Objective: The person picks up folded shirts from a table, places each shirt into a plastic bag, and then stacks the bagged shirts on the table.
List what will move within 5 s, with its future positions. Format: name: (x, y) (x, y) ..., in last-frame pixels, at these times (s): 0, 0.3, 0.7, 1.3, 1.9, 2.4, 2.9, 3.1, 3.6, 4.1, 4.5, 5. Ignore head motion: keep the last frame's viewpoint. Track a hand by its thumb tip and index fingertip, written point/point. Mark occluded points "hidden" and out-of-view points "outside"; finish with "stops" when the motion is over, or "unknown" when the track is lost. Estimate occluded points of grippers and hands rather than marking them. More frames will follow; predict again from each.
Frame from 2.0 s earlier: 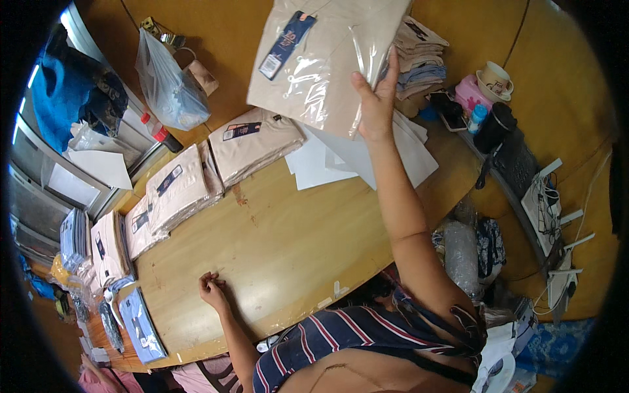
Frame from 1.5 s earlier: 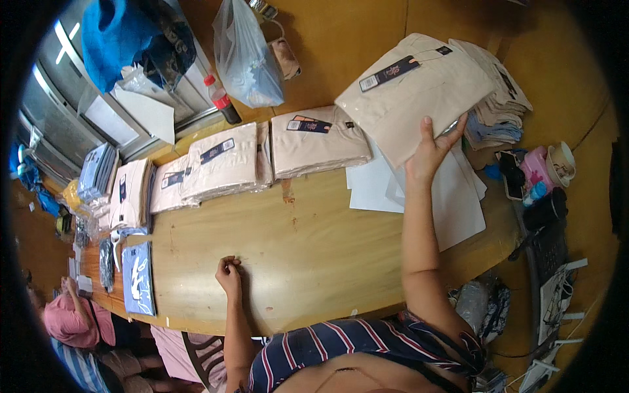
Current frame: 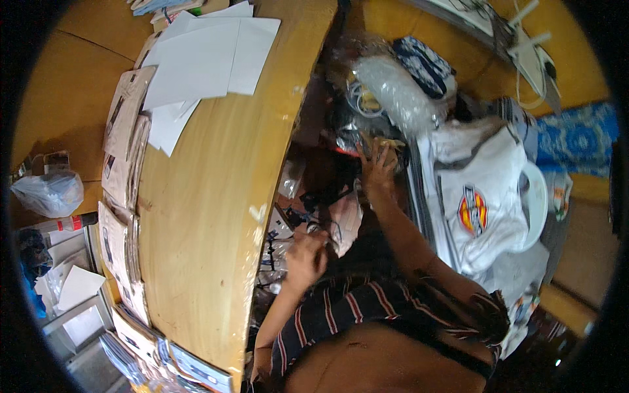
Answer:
large clear sack of cables and wrapping: (381, 103) (382, 95) (382, 74) (402, 90) (404, 90) (400, 88) (399, 87) (396, 85) (397, 84) (388, 80) (376, 75) (276, 141)
bundle of clear plastic bags: hidden (334, 79) (334, 79) (351, 131) (349, 130) (350, 126) (346, 124) (344, 127) (348, 128) (342, 120) (337, 117) (322, 146)
left hand: (319, 246)/(317, 234) (361, 205)/(356, 187) (394, 103)/(363, 97) (352, 141)/(349, 149) (341, 148)/(334, 144) (349, 144)/(344, 142) (362, 133)/(348, 139) (354, 131)/(349, 137) (359, 134)/(354, 144) (367, 125)/(359, 126) (358, 146)/(350, 145) (351, 183)/(342, 166)
right hand: (368, 164)/(363, 142) (384, 121)/(382, 118) (413, 83)/(406, 72) (460, 74)/(464, 72) (461, 78)/(465, 74) (457, 73)/(458, 72) (462, 76)/(464, 74) (458, 74)/(458, 75) (461, 76)/(464, 77) (458, 68)/(460, 66) (445, 60)/(444, 56) (396, 170)/(405, 147)

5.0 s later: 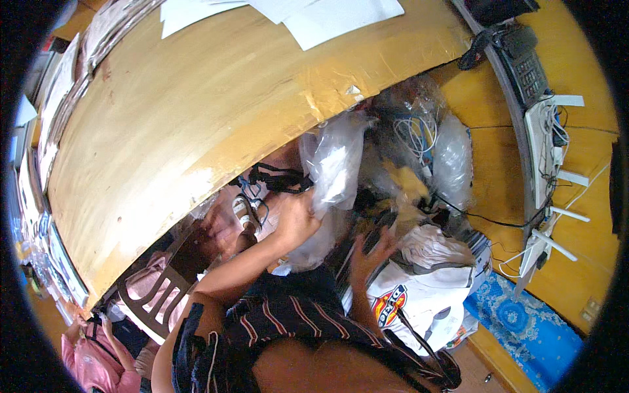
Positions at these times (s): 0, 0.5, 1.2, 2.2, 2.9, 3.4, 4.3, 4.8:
bundle of clear plastic bags: (329, 177) (377, 232) (261, 70) (298, 85) (349, 115) (381, 126) (324, 76) (299, 42)
white paper sheets: (300, 15) (300, 15) (300, 15) (300, 15) outside outside outside outside
single clear plastic bag: hidden hidden hidden hidden (165, 113) (222, 82) (241, 100) (307, 93)
left hand: (315, 215)/(321, 193) (304, 304)/(318, 292) (183, 124)/(197, 119) (207, 124)/(226, 129) (264, 20)/outside outside (314, 15)/outside (346, 18)/outside
right hand: (361, 231)/(388, 221) (360, 303)/(400, 284) (295, 97)/(340, 74) (339, 129)/(362, 112) (400, 181)/(411, 168) (425, 205)/(437, 186) (400, 64)/(424, 55) outside

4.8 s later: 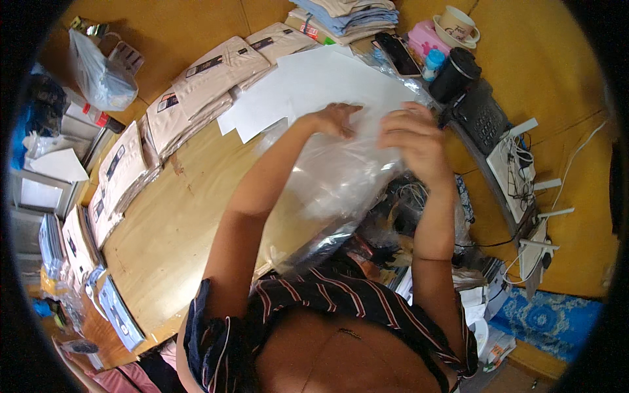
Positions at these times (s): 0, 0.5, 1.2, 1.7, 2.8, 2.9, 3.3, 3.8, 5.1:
single clear plastic bag: (339, 196) (280, 176) (137, 337) (107, 315) (146, 347) (151, 357) (125, 317) (119, 259) (76, 236)
folded cream shirt with navy tag: (77, 241) (77, 241) (77, 241) (77, 241) (106, 264) (138, 268) (172, 279) stops
left hand: (352, 134)/(356, 107) (207, 207)/(215, 169) (119, 361)/(104, 364) (85, 283)/(85, 283) (124, 298)/(122, 295) (141, 317)/(135, 307) (95, 284)/(87, 279) (81, 273)/(85, 261) (65, 262)/(62, 267)
right hand: (387, 145)/(382, 148) (342, 79)/(332, 76) (127, 261)/(117, 257) (97, 244)/(99, 243) (127, 254)/(124, 240) (165, 267)/(162, 250) (136, 273)/(111, 240) (90, 212)/(84, 199) (82, 187)/(83, 184)

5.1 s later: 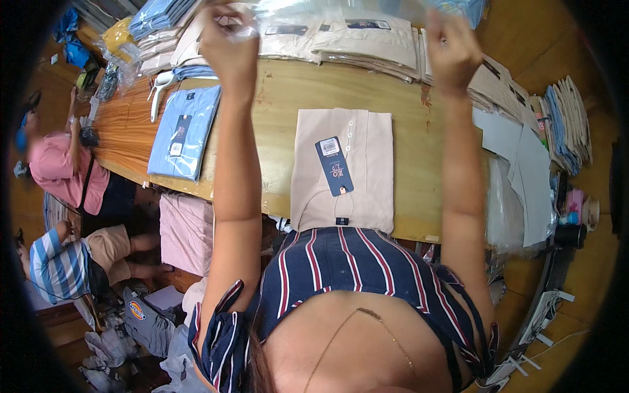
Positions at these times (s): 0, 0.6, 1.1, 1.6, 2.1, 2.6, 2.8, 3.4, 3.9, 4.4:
single clear plastic bag: (344, 20) (350, 70) (345, 133) (323, 140) (347, 179) (348, 189) (349, 187) (373, 153) (406, 153) (402, 153)
folded cream shirt with navy tag: (343, 169) (343, 169) (343, 169) (305, 130) (336, 189) (339, 194) (343, 193) (372, 159) (412, 145) (411, 145)
left hand: (253, 12)/(241, 9) (296, 112)/(298, 109) (290, 201)/(292, 201) (325, 217)/(331, 215) (352, 111)/(364, 100) (396, 137)/(403, 137) (406, 130)/(414, 123) (403, 99)/(392, 85) (351, 183)/(360, 181) (418, 219)/(435, 212)
right hand: (434, 22)/(434, 22) (392, 116)/(394, 112) (394, 206)/(395, 204) (400, 147)/(402, 141) (419, 197)/(425, 187) (404, 165)/(395, 159) (388, 169)/(371, 169) (433, 189)/(435, 169) (442, 209)/(435, 200) (431, 229)/(431, 226)

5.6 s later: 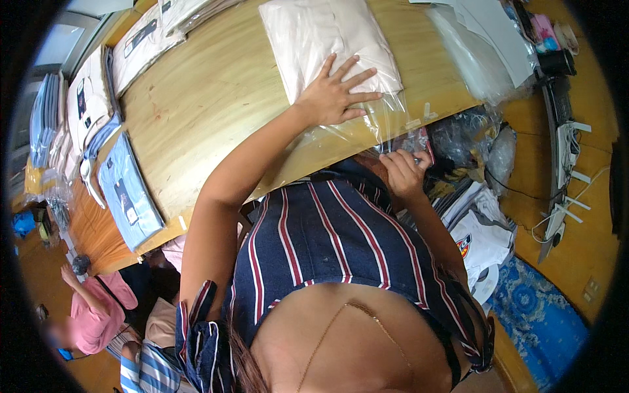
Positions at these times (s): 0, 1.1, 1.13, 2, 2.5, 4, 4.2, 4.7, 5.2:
single clear plastic bag: (334, 64) (336, 67) (335, 66) (336, 65) (338, 61) (323, 32) (324, 32) (328, 20) (333, 85)
folded cream shirt with navy tag: hidden hidden hidden (330, 51) (333, 45) (323, 32) (324, 32) (328, 20) (333, 85)
right hand: (386, 162)/(386, 155) (333, 162)/(333, 139) (331, 162)/(331, 142) (386, 161)/(373, 149) (412, 123)/(406, 116) (386, 42)/(382, 32) (389, 49)/(383, 34) (401, 65)/(401, 42) (378, 22)/(389, 6)

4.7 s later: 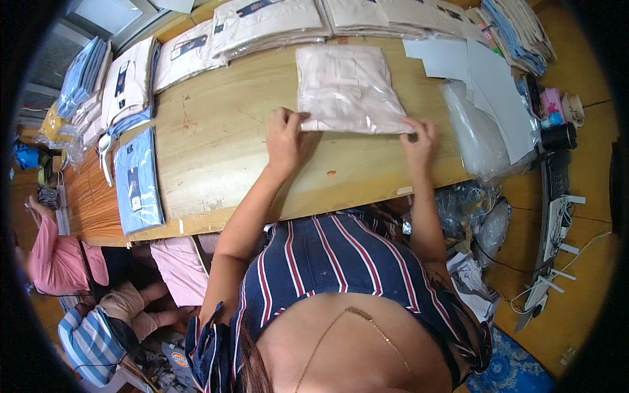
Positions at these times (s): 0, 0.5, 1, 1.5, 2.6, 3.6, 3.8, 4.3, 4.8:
single clear plastic bag: (349, 91) (341, 150) (340, 143) (337, 140) (423, 14) outside stops
folded cream shirt with navy tag: (349, 91) (341, 150) (340, 143) (337, 140) (423, 14) outside stops
small stack of folded cream shirts: (128, 83) (128, 83) (128, 83) (128, 83) (128, 83) (132, 84) (132, 85) (126, 84) (138, 92)
left hand: (300, 129)/(302, 113) (294, 101)/(278, 89) (343, 132)/(337, 110) (340, 131)/(334, 108) (210, 91)/(187, 74) (122, 114)/(115, 121) (122, 115)/(118, 123) (111, 113)/(112, 123) (125, 132)/(127, 134)
right hand: (407, 135)/(411, 115) (395, 94)/(407, 80) (347, 119)/(356, 100) (346, 119)/(355, 99) (437, 29)/(459, 38) (151, 91)/(155, 94) (148, 91)/(152, 93) (144, 85)/(143, 92) (168, 85)/(169, 84)

